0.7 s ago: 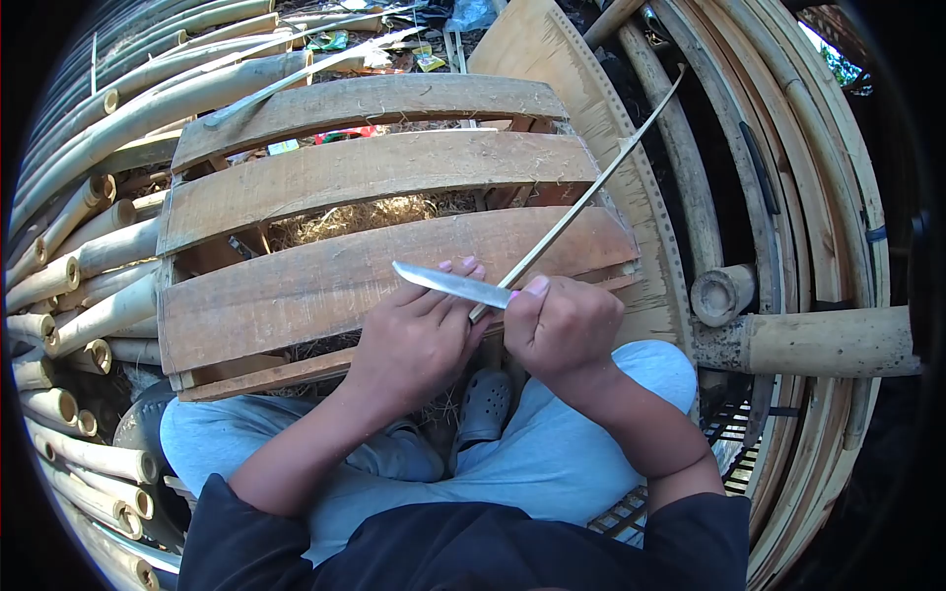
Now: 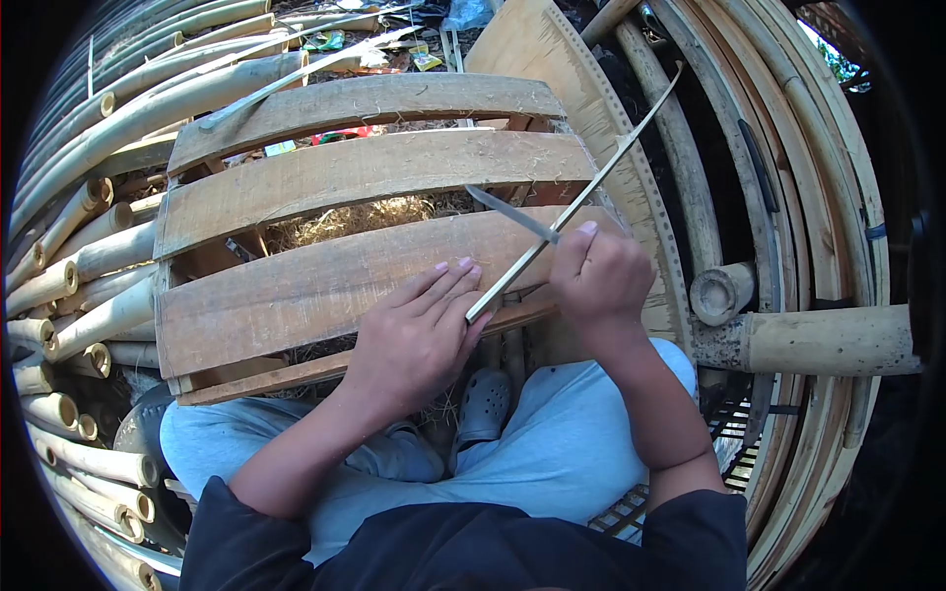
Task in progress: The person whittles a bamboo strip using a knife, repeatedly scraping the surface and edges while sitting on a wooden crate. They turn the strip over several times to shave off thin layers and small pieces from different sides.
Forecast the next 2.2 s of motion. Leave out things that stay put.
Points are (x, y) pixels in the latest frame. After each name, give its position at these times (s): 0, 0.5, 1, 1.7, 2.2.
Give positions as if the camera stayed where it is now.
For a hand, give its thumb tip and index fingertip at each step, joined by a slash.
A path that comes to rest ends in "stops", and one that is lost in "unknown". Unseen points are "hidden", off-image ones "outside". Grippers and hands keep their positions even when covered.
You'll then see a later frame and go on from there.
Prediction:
steel-bladed knife: (526, 222) (577, 161) (596, 165) (591, 104) (625, 106)
left hand: (473, 314)/(477, 284) (468, 309)/(474, 276) (477, 305)/(477, 276) (464, 300)/(463, 289) (456, 295)/(461, 285)
right hand: (576, 227)/(580, 260) (624, 175)/(618, 208) (635, 158)/(628, 185) (630, 107)/(626, 122) (652, 119)/(650, 141)

